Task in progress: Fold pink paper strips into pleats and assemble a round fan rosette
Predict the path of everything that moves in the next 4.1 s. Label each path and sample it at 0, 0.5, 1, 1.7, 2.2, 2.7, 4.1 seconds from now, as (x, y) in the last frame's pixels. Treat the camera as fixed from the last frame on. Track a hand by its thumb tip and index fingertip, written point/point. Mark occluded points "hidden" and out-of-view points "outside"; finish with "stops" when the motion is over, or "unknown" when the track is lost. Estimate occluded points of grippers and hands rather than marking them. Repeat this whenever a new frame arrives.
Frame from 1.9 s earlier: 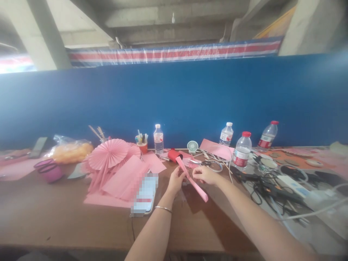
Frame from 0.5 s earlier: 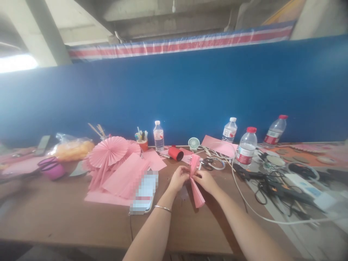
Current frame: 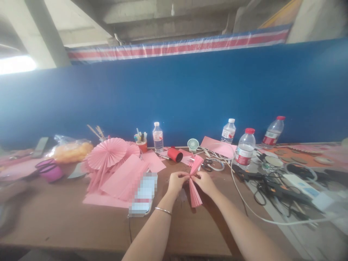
pleated pink paper strip: (191, 178) (190, 176) (194, 177) (194, 177) (191, 177) (190, 178) (197, 195)
left hand: (190, 177)/(189, 175) (188, 175)/(188, 176) (188, 173)/(187, 176) (182, 170)/(184, 171) (191, 177)/(191, 177) (190, 175)/(189, 178) (198, 196)/(198, 193)
right hand: (192, 176)/(193, 179) (192, 176)/(192, 173) (194, 173)/(194, 174) (194, 173)/(194, 175) (192, 177)/(192, 177) (194, 175)/(193, 177) (188, 163)/(194, 165)

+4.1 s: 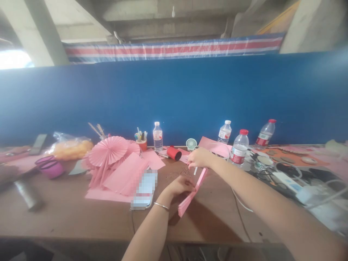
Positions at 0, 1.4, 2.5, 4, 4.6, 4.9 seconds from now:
pleated pink paper strip: (195, 190) (184, 173) (186, 173) (186, 172) (193, 186) (191, 189)
left hand: (196, 190)/(196, 188) (184, 171)/(183, 171) (186, 171)/(185, 173) (186, 171)/(184, 173) (194, 185)/(192, 187) (189, 188)/(188, 190)
right hand: (187, 161)/(193, 162) (186, 172)/(185, 165) (188, 171)/(187, 173) (189, 170)/(189, 173) (190, 172)/(190, 174) (192, 170)/(192, 172)

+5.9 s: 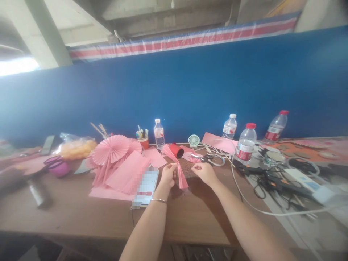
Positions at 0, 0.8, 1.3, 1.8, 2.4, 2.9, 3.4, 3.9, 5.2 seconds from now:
pleated pink paper strip: (178, 165) (190, 181) (198, 194) (185, 171) (186, 170) (188, 173) (191, 173) stops
right hand: (193, 168)/(194, 171) (188, 170)/(187, 173) (193, 172)/(194, 173) (192, 190)/(192, 188) (211, 172)/(205, 163) (190, 173)/(189, 172) (192, 171)/(191, 173) unknown

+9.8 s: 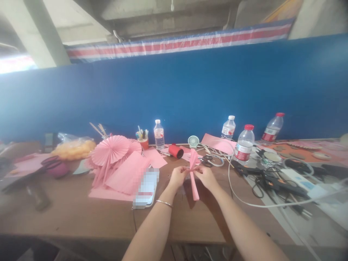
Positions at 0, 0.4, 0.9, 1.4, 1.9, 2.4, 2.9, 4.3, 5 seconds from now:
pleated pink paper strip: (192, 173) (192, 173) (194, 173) (188, 171) (199, 189) (187, 171) hidden (189, 169) (189, 169)
left hand: (190, 169)/(190, 172) (191, 170)/(191, 173) (194, 171)/(192, 173) (189, 171)/(188, 173) (200, 188)/(197, 190) (187, 171)/(186, 173) unknown
right hand: (195, 171)/(193, 171) (195, 172)/(194, 173) (196, 172)/(196, 173) (194, 171)/(194, 173) (191, 167)/(190, 167) (193, 164)/(194, 165) (199, 169)/(196, 164) (191, 168)/(189, 169) (191, 168)/(189, 168)

